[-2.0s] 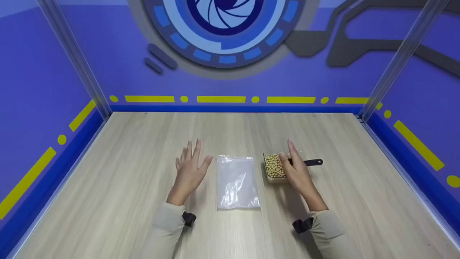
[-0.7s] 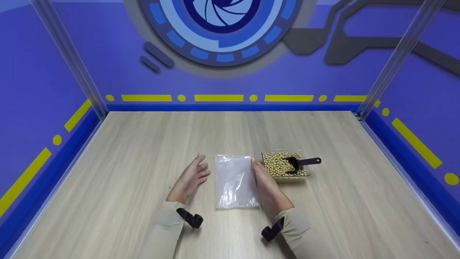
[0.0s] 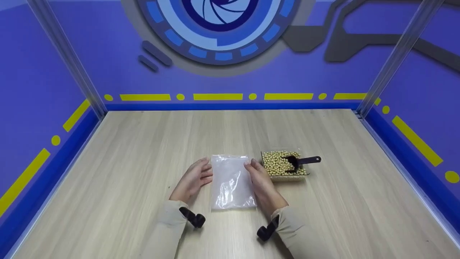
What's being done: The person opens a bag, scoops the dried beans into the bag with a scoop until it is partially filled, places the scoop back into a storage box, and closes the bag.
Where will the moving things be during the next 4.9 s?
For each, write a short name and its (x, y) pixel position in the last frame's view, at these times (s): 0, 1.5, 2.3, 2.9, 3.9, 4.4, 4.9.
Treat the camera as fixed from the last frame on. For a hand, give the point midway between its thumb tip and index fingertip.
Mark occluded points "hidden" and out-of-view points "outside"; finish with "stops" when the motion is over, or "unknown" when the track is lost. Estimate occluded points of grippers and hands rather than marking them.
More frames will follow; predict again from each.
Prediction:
clear plastic zip bag: (233, 182) (228, 173) (229, 177) (226, 179) (225, 171) stops
left hand: (211, 163) (221, 153) (230, 157) (231, 157) (243, 165) (243, 167) (240, 168)
right hand: (252, 165) (247, 165) (255, 166) (252, 172) (245, 171) stops

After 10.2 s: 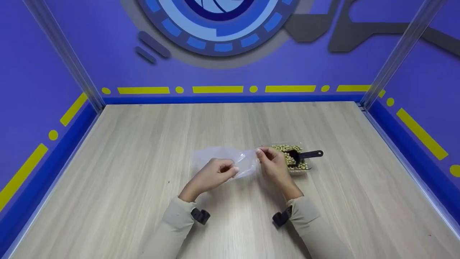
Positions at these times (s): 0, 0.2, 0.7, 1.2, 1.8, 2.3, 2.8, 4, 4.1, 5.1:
clear plastic zip bag: (229, 162) (230, 161) (231, 164) (232, 167) (231, 178) (231, 183) (228, 184) (224, 183) stops
left hand: (236, 176) (236, 173) (237, 159) (239, 160) (246, 170) (244, 168) (240, 167) stops
right hand: (259, 154) (259, 155) (257, 158) (254, 161) (254, 161) (254, 162) (260, 158) (302, 158) (302, 160) (298, 162)

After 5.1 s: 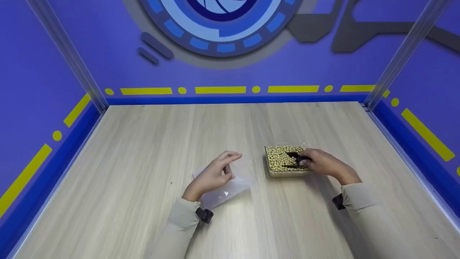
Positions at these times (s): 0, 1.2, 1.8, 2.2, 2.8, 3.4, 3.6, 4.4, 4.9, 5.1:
black plastic scoop: (297, 158) (297, 158) (296, 157) (295, 157) (294, 157) (293, 156) (293, 155) (285, 154) (272, 158) (268, 160)
right hand: (301, 163) (303, 161) (304, 159) (304, 158) (305, 158) (306, 158) (306, 157) (297, 157) (285, 160) (281, 161)

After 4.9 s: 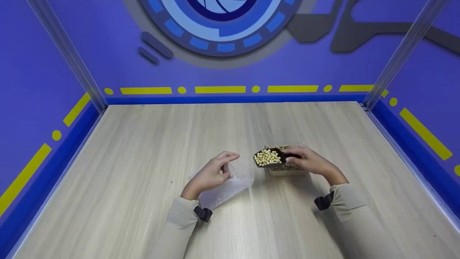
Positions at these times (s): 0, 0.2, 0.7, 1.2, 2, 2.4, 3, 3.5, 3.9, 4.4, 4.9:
black plastic scoop: (272, 157) (268, 159) (260, 162) stops
right hand: (285, 159) (281, 160) (274, 164) (273, 163) stops

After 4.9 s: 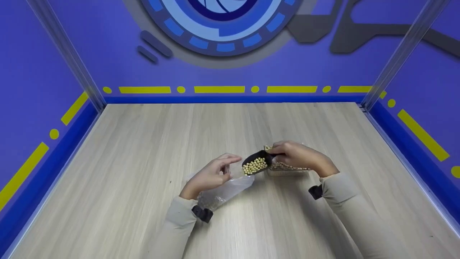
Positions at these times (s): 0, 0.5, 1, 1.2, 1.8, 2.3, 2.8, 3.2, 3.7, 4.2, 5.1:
black plastic scoop: (259, 162) (259, 161) (259, 162) (261, 160) (279, 150) (297, 146) (305, 146) (306, 148) (302, 151) (301, 153) (300, 155)
right hand: (272, 160) (272, 159) (272, 159) (275, 158) (293, 149) (309, 146) (315, 146) (316, 148) (311, 152) stops

